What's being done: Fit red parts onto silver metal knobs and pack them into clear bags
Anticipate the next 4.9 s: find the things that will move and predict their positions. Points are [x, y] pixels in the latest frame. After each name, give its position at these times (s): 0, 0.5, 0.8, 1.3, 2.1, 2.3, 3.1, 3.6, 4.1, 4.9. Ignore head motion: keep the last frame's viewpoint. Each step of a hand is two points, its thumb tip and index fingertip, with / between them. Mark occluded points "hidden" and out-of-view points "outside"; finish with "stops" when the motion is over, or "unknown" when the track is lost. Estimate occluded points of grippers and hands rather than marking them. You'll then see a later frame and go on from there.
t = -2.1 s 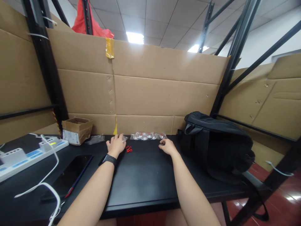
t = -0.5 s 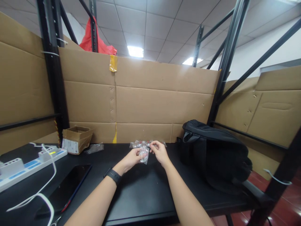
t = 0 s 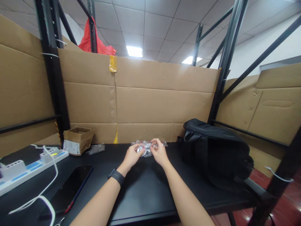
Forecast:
clear plastic bag: [146, 150] [145, 148] [143, 147] [134, 144] [130, 150] [132, 147] [130, 142] [125, 141] [112, 147] [105, 135]
left hand: [146, 150]/[145, 146] [144, 147]/[144, 141] [145, 148]/[142, 146] [133, 144]/[133, 142] [131, 147]/[130, 144] [130, 144]/[130, 143] [127, 144]/[127, 138] [121, 146]/[123, 143] [123, 152]/[114, 153] [106, 138]/[107, 137]
right hand: [151, 148]/[151, 143] [149, 147]/[146, 149] [146, 151]/[145, 149] [149, 149]/[150, 149] stops

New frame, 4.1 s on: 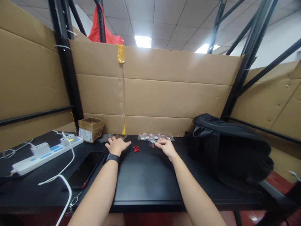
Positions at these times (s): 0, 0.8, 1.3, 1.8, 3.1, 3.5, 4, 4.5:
clear plastic bag: [120, 137] [114, 126] [110, 135] stops
round silver knob: [152, 143] [153, 143] [152, 144] [152, 144] [154, 149] stops
round silver knob cap: hidden hidden hidden hidden [153, 144] [152, 143] [154, 143] [167, 139]
left hand: [130, 142]/[122, 143] [115, 128]/[116, 127] [107, 142]/[111, 136] [107, 143]/[110, 141] [152, 145]/[154, 140] [153, 144]/[151, 136] [151, 143]/[152, 135] [137, 137]/[139, 137]
right hand: [155, 144]/[155, 144] [155, 144]/[155, 143] [154, 144]/[154, 145] [154, 145]/[154, 146] [155, 140]/[154, 145] [155, 139]/[154, 145] [157, 137]/[153, 141] [169, 135]/[166, 140]

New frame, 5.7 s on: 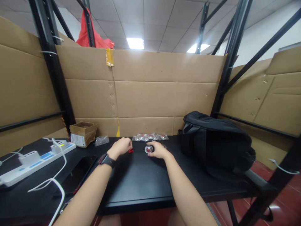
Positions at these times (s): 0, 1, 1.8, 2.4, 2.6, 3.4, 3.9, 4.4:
round silver knob: [149, 149] [149, 143] [147, 146] [162, 144] [162, 146] hidden hidden hidden
small red part: [149, 150] [146, 144] [136, 146] [130, 148] hidden hidden hidden hidden
left hand: [129, 148]/[129, 151] [146, 146]/[147, 145] [143, 148]/[146, 147] [130, 147]/[131, 149] [131, 147]/[131, 150] [144, 147]/[144, 144] [143, 147]/[144, 142] [142, 144]/[143, 137]
right hand: [149, 156]/[147, 145] [144, 150]/[147, 139] [142, 152]/[145, 143] [160, 144]/[162, 141] [160, 148]/[162, 145] [157, 148]/[159, 145] [155, 145]/[157, 143] [154, 144]/[155, 141]

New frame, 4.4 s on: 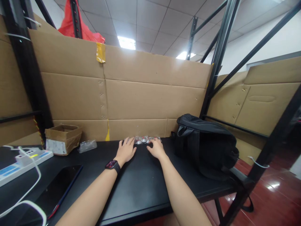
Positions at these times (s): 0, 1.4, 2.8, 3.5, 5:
clear plastic bag: [130, 139] [140, 147] [137, 143] [140, 146] [121, 133]
left hand: [135, 147]/[136, 139] [138, 141]/[139, 142] [137, 145]/[131, 133] [139, 147]/[140, 141] [123, 133]/[125, 132]
right hand: [148, 147]/[149, 144] [142, 157]/[141, 146] [143, 145]/[146, 137] [142, 146]/[143, 140] [141, 146]/[143, 139]

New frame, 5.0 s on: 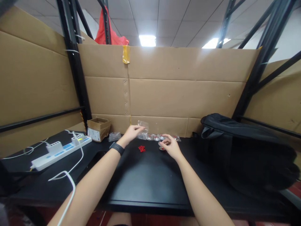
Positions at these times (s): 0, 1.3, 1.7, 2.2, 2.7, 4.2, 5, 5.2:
clear plastic bag: [142, 129] [118, 136] [115, 137] stops
round silver knob: [162, 146] [162, 145] [162, 145] [158, 145] [157, 144] [154, 143] [152, 144] [153, 145]
small red part: hidden hidden hidden [159, 149] [147, 142] hidden hidden hidden
left hand: [143, 129]/[145, 129] [117, 142]/[118, 140] [134, 137]/[136, 134] [157, 147]/[159, 144] [147, 142]/[147, 143] [150, 145]/[151, 144] [152, 145]/[153, 146] [153, 145]/[152, 146]
right hand: [160, 143]/[162, 137] [163, 151]/[161, 144] [164, 149]/[162, 149] [160, 146]/[158, 146] [161, 143]/[159, 142] [156, 146]/[155, 142] [151, 153]/[152, 142] [151, 152]/[151, 143]

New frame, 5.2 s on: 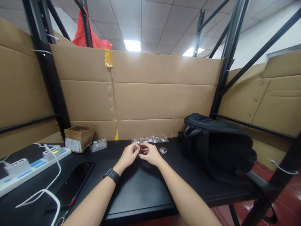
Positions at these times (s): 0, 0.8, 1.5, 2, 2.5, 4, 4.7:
clear plastic bag: [151, 139] [151, 139] [151, 139] [150, 139] [142, 146] [145, 151] [148, 142]
round silver knob: [141, 148] [162, 149] hidden hidden hidden hidden hidden
round silver knob: hidden hidden hidden [149, 139] [142, 145] [147, 148] [146, 157]
left hand: [140, 149]/[140, 150] [130, 152]/[132, 152] [133, 150]/[134, 151] [134, 149]/[136, 149] [138, 146]/[139, 140] [136, 155]/[140, 159] [144, 157]/[146, 154]
right hand: [139, 155]/[138, 146] [161, 152]/[162, 148] [149, 147]/[150, 144] [152, 142]/[149, 138] [145, 147]/[145, 144] [149, 145]/[151, 144] [154, 137]/[156, 137]

